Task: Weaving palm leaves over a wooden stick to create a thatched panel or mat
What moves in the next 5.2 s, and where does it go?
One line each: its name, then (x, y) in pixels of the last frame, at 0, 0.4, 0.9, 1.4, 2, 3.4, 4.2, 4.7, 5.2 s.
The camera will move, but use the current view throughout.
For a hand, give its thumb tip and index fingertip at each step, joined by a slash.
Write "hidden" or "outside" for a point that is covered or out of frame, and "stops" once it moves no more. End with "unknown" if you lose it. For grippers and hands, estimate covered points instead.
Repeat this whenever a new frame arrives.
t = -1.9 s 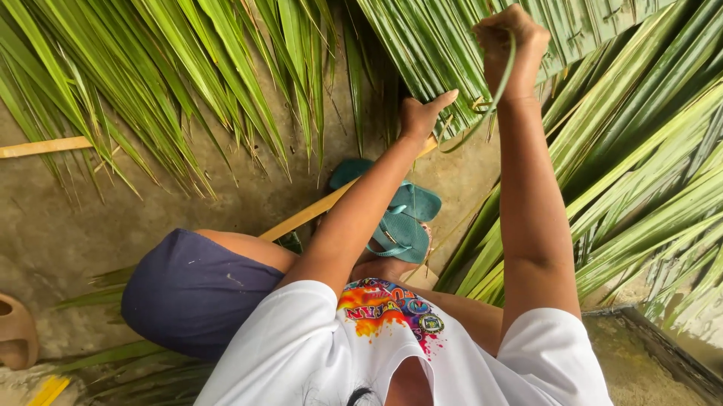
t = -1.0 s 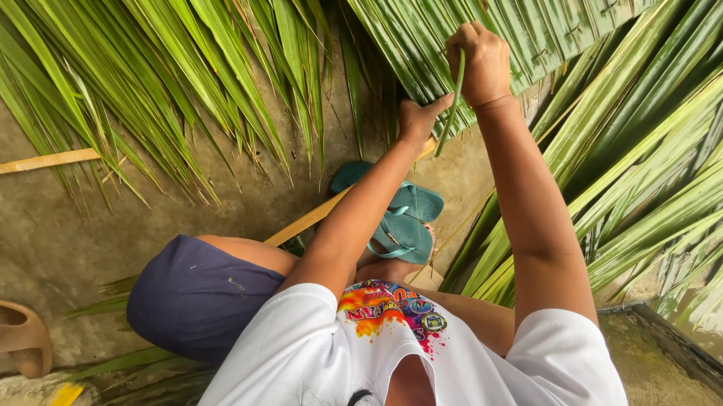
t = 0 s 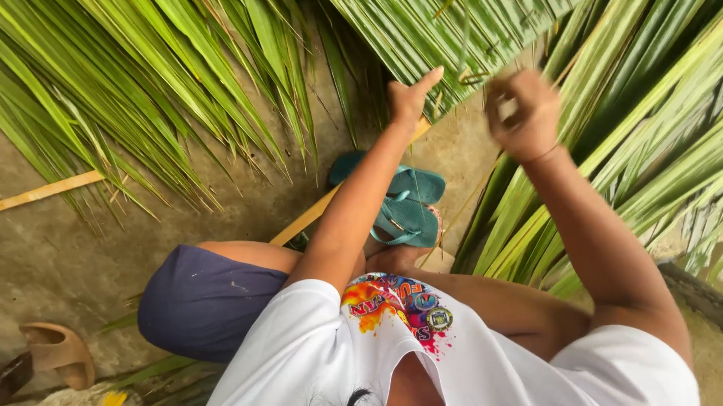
thatched palm leaf panel: (435, 34) (440, 39) (440, 43) (438, 39) (436, 37) (494, 13) outside (434, 27) (424, 10)
wooden spine stick: (310, 215) (315, 227) (312, 235) (311, 236) (417, 147) (502, 186) (443, 126) (442, 136) (425, 158)
thin stitching strip: (465, 39) (460, 53) (457, 92) (394, 71) (514, 60) (525, 38) stops
left hand: (438, 70)/(415, 98) (437, 85)/(429, 99) (438, 86)/(431, 104) (440, 82)/(430, 96) (430, 74)/(427, 73) (460, 133)/(475, 163) (417, 72)/(440, 96) (447, 78)/(440, 92) (427, 76)/(430, 91)
right hand: (496, 88)/(490, 93) (440, 110)/(443, 109) (425, 141)/(421, 122) (402, 128)/(413, 159) (453, 129)/(461, 68) outside outside unknown

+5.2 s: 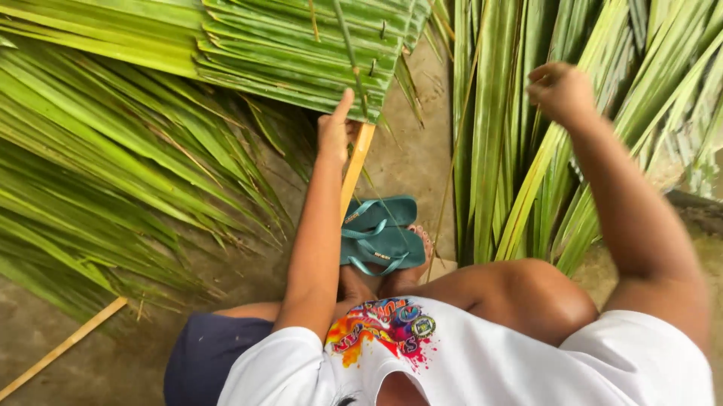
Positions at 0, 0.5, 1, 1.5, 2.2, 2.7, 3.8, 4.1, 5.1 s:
wooden spine stick: (356, 167) (340, 183) stops
long green palm leaf: hidden (495, 97) (483, 130) (478, 106) (514, 106) (438, 103) (461, 95) (461, 97) (445, 103)
long green palm leaf: hidden hidden hidden hidden hidden hidden (609, 40) (652, 64) (657, 290)
left hand: (346, 96)/(358, 107) (289, 88)/(302, 102) (309, 103)/(332, 112) (477, 145)/(482, 155) (460, 106)/(464, 97) (442, 75)/(415, 101) (460, 106)/(449, 89) (462, 109)/(446, 80) (450, 95)/(454, 84)
right hand: (532, 90)/(530, 80) (486, 78)/(521, 46) (475, 134)/(491, 113) (463, 91)/(499, 67) (534, 41)/(542, 34) (472, 73)/(468, 84) (670, 61)/(663, 46) (708, 56)/(703, 43) (499, 65)/(504, 51)

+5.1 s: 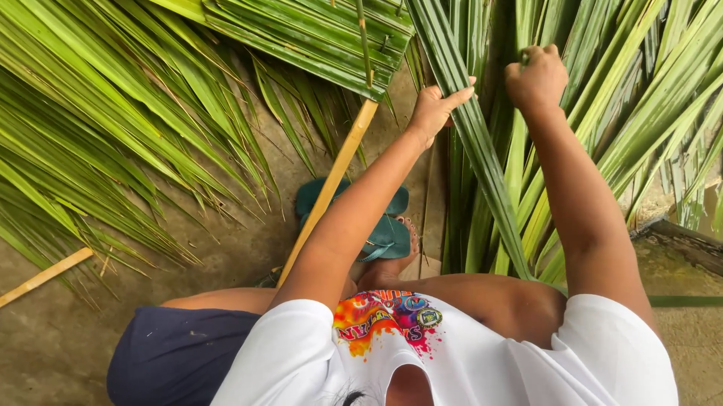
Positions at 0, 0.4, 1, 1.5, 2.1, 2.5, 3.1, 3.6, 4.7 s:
long green palm leaf: (463, 101) (497, 109) (364, 146) (365, 136) (361, 132) (343, 130) (374, 128) stops
long green palm leaf: (524, 68) (609, 95) (583, 82) (389, 123) (377, 122) (369, 118) (387, 115) stops
left hand: (470, 94)/(474, 83) (499, 92)/(498, 99) (318, 118)/(317, 98) (338, 121)/(336, 123) (344, 109)/(343, 113) (305, 103)/(298, 104) (346, 99)/(330, 120) (344, 100)/(338, 115) (339, 102)/(325, 125)
right hand: (521, 68)/(527, 54) (628, 92)/(626, 75) (573, 143)/(567, 116) (396, 132)/(394, 119) (391, 137)/(389, 130) (391, 152)/(395, 138) (389, 140)/(398, 128) (371, 128)/(384, 122) (384, 121)/(397, 113)

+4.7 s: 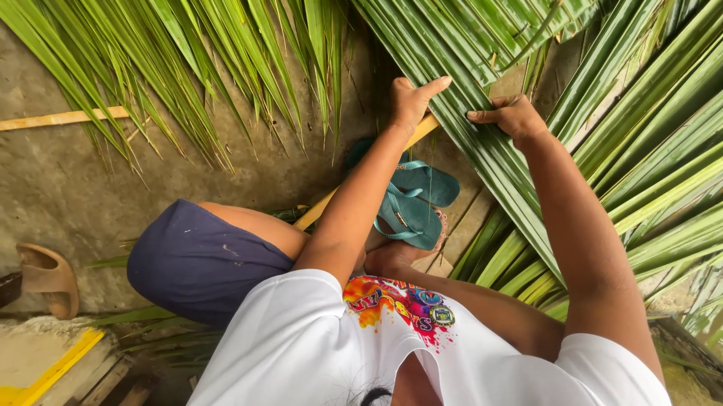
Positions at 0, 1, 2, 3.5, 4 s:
long green palm leaf: (463, 124) (454, 115) stops
long green palm leaf: (480, 111) (475, 105) (474, 102) (470, 98) (468, 98)
left hand: (444, 79)/(418, 97) (435, 94)/(429, 90) (451, 80)/(419, 92) (459, 80)/(433, 91) (455, 81)/(428, 93)
right hand: (472, 117)/(487, 114) (474, 121)/(482, 110) (477, 114)/(486, 105) (459, 106)/(473, 106) (460, 105)/(474, 108)

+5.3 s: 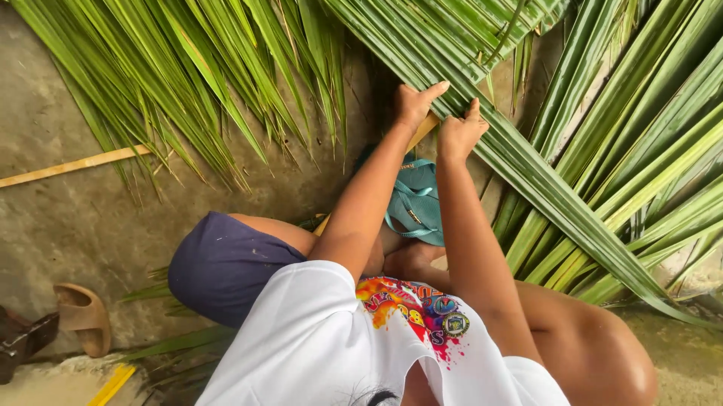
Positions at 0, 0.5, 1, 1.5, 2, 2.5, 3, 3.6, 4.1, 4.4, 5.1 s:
thatched palm leaf panel: (474, 23) (474, 23) (474, 23) (474, 23) (474, 23) (474, 23) (477, 42) (454, 47) (435, 39) (433, 37) (419, 45)
wooden spine stick: (420, 133) (420, 133) (420, 133) (420, 133) (420, 133) (420, 133) (408, 143) (394, 150) (409, 135) (412, 133) (318, 221)
long green palm leaf: (469, 122) (468, 128) (469, 135) (471, 133) (467, 129) (469, 132) (466, 119) (401, 77) (385, 71) (385, 71) (376, 73)
long green palm leaf: (480, 109) (481, 114) (481, 123) (483, 122) (480, 119) (486, 125) (488, 113) (417, 62) (399, 56) (400, 56) (393, 58)
left hand: (447, 86)/(425, 107) (442, 87)/(430, 96) (437, 86)/(421, 100) (438, 89)/(433, 91) (440, 88)/(433, 95) (443, 88)/(437, 98) (444, 82)/(436, 120) (380, 53)/(382, 47) (424, 83)/(423, 83) (426, 84)/(424, 82) (421, 79)/(418, 83)
right hand: (451, 116)/(480, 99) (450, 126)/(487, 106) (447, 120)/(472, 108) (442, 113)/(472, 112) (446, 112)/(470, 110) (450, 96)/(464, 104) (454, 89)/(454, 86) (439, 92)/(441, 85) (443, 88)/(439, 85) (451, 82)/(446, 78) (418, 124)/(414, 122)

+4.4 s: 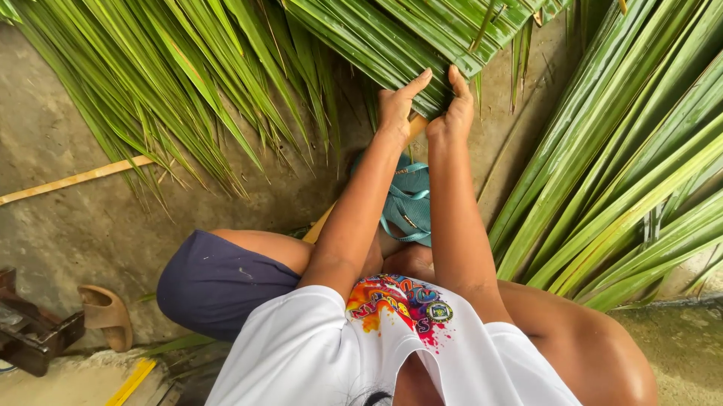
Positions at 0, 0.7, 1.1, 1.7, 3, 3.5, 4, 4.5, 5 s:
thatched palm leaf panel: (429, 32) (414, 40) (418, 39) (432, 40) (457, 17) (459, 11) (449, 12) (448, 13) (461, 10)
wooden spine stick: (415, 130) (319, 223) (316, 229) (314, 232) (319, 214) (322, 211) (324, 216) (327, 214) (325, 207)
thin stitching strip: (483, 25) (483, 25) (483, 25) (483, 25) (483, 25) (483, 25) (506, 44) (536, 70) (449, 144)
long green palm leaf: (384, 65) (374, 69) (383, 67) (392, 55) (392, 49) stops
long green palm leaf: (399, 48) (391, 52) (398, 51) (410, 42) (409, 34) (416, 30) (419, 29) (416, 28) (413, 33)
left hand: (427, 79)/(425, 76) (421, 74)/(419, 77) (429, 71)/(429, 77) (442, 57)/(430, 83) (433, 49)/(438, 50) (441, 52)/(430, 78) (452, 54)/(440, 76) (446, 52)/(433, 77) (440, 49)/(436, 73)
right hand: (455, 74)/(450, 70) (421, 121)/(416, 118) (429, 117)/(425, 121) (445, 109)/(418, 124) (454, 62)/(453, 60) (467, 67)/(469, 77) unknown

